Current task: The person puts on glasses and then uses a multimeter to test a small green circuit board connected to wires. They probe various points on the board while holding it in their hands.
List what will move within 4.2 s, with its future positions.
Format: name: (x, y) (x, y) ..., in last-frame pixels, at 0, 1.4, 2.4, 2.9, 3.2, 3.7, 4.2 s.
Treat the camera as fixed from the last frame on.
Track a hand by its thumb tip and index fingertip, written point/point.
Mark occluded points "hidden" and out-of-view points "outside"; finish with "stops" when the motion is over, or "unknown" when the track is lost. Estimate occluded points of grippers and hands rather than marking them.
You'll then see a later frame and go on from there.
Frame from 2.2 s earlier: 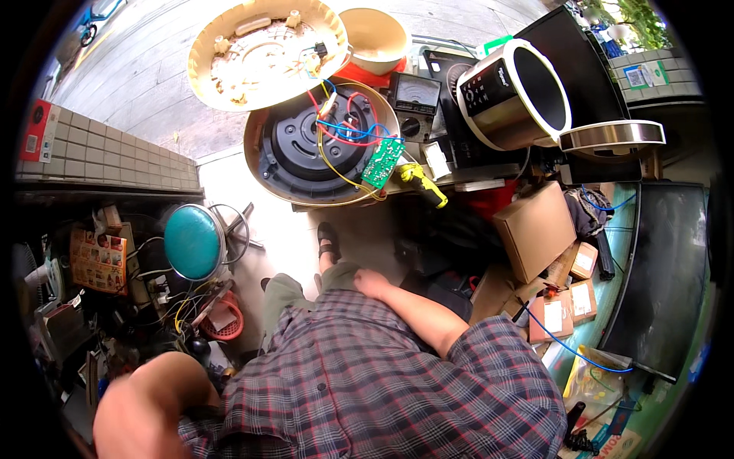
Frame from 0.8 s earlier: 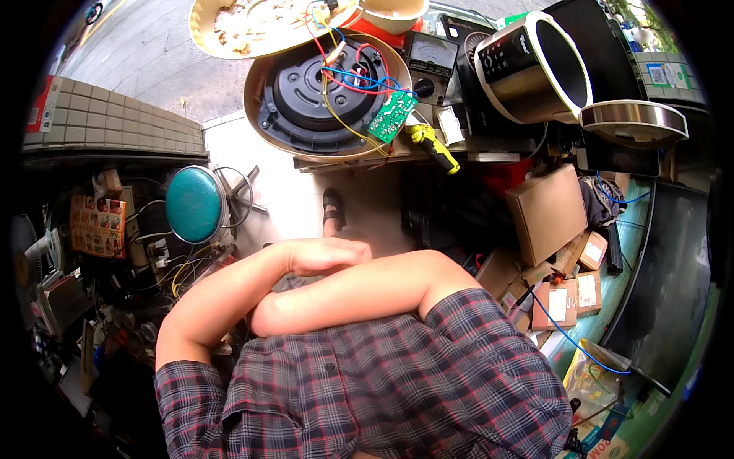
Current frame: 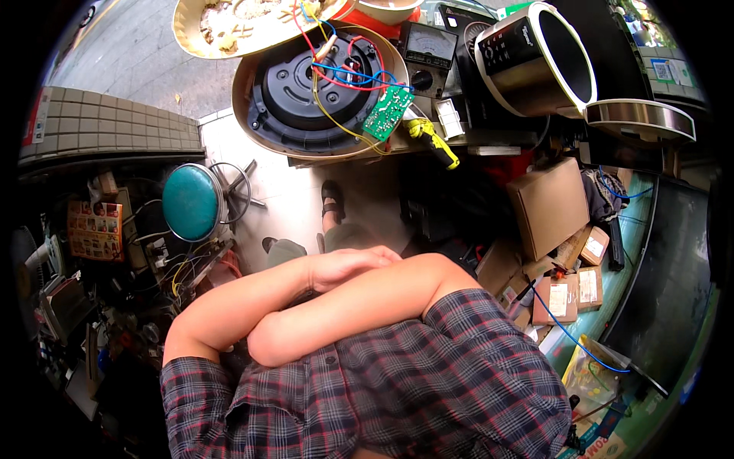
left hand: (387, 262)/(399, 267) (273, 297)/(271, 301) (268, 294)/(266, 299) (270, 293)/(264, 298) (267, 286)/(263, 291) (293, 312)/(302, 313) (315, 328)/(317, 330)
right hand: (284, 356)/(276, 356) (393, 160)/(420, 122) (389, 148)/(413, 96) (393, 148)/(419, 103) (365, 233)/(369, 213) (370, 242)/(390, 241) (310, 237)/(317, 225)

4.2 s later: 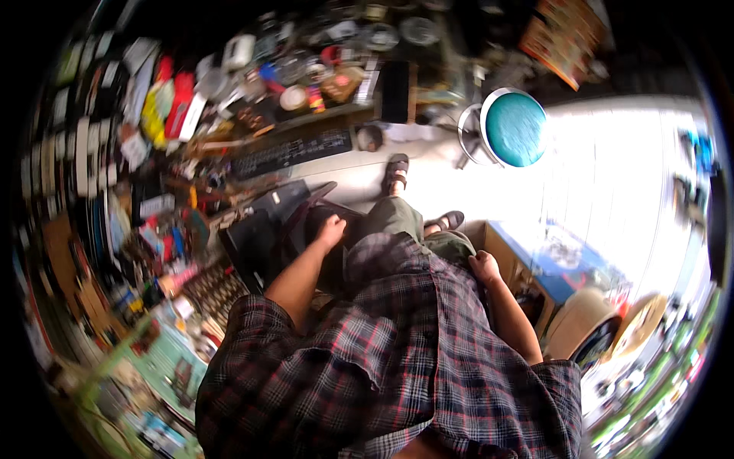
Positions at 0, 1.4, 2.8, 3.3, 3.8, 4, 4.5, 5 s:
purple-framed glasses: hidden (238, 174) (541, 377) (588, 453) hidden hidden hidden hidden
left hand: (345, 224)/(341, 224) (235, 175)/(235, 181) (570, 351)/(572, 347) (617, 452)/(613, 449) outside (607, 458)/(608, 454) (582, 401)/(585, 397) (528, 369)/(528, 366)
right hand: (468, 257)/(473, 261) (442, 260)/(451, 257) (533, 389)/(530, 384) outside outside outside (560, 423)/(560, 421) (565, 374)/(558, 372)

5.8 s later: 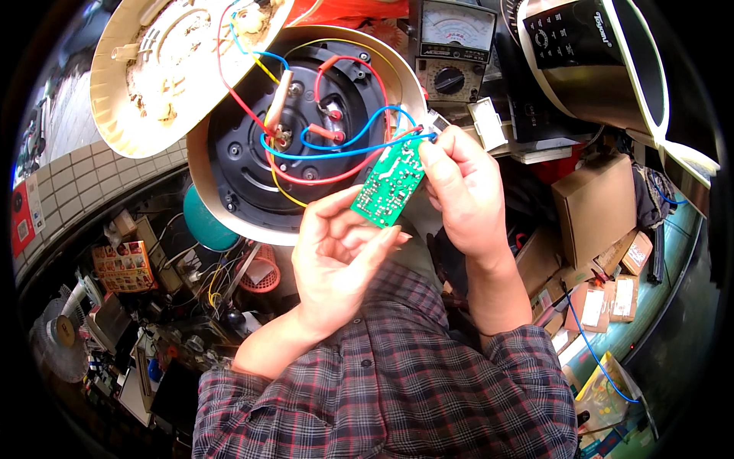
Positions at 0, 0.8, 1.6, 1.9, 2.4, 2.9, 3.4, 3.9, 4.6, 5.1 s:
small green circuit board: (392, 180) (396, 180) (398, 167) (398, 168) (399, 167) stops
left hand: (388, 237)/(355, 187) (390, 237)/(360, 190) (386, 222)/(353, 190) (389, 221)/(351, 189) (394, 225)/(353, 195) stops
right hand: (421, 149)/(433, 174) (418, 153)/(430, 174) (421, 164)/(424, 183) stops

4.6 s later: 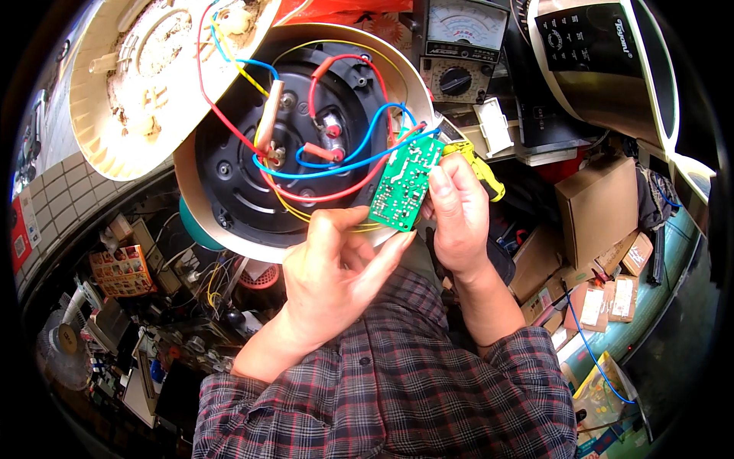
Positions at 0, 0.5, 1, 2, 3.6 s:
left hand: (400, 241)/(358, 210) (400, 241)/(361, 213) (403, 242)/(365, 213) (399, 238)/(358, 206) (388, 256)/(356, 218)

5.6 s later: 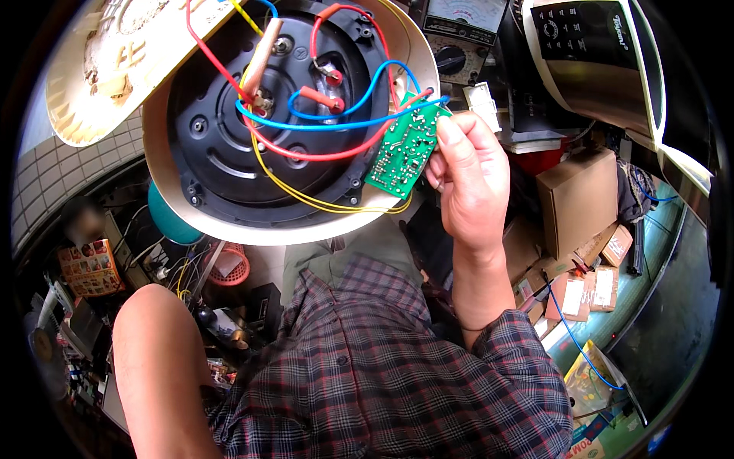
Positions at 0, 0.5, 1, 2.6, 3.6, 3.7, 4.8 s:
right hand: (446, 125)/(436, 141) (443, 126)/(435, 142) (421, 124)/(444, 117) (429, 103)/(437, 111) stops

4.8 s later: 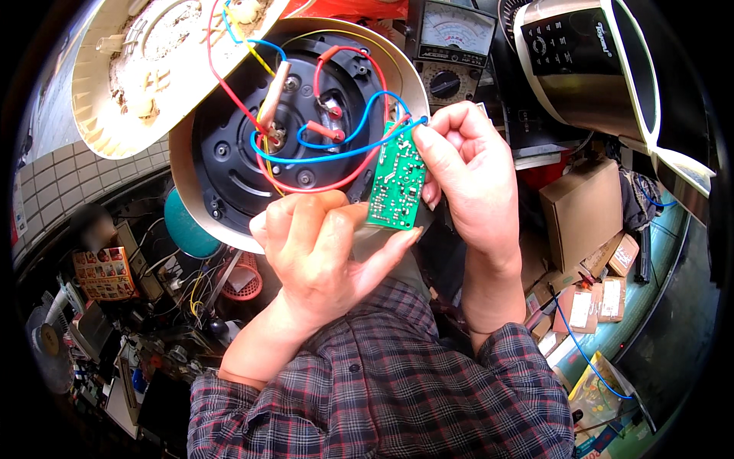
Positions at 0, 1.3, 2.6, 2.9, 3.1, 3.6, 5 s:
small green circuit board: (399, 178) (404, 180) (403, 180) (404, 180) (403, 180) (393, 166) (373, 156)
left hand: (398, 233)/(361, 213) (405, 234)/(364, 216) (403, 232)/(368, 214) (402, 232)/(368, 214) (400, 233)/(365, 214) (382, 217)/(351, 192) (350, 258)/(339, 233)
right hand: (416, 130)/(426, 136) (416, 132)/(427, 135) (416, 133)/(427, 135) (416, 133)/(427, 135) (415, 134)/(426, 136) (413, 138)/(433, 124) (354, 239)/(355, 238)

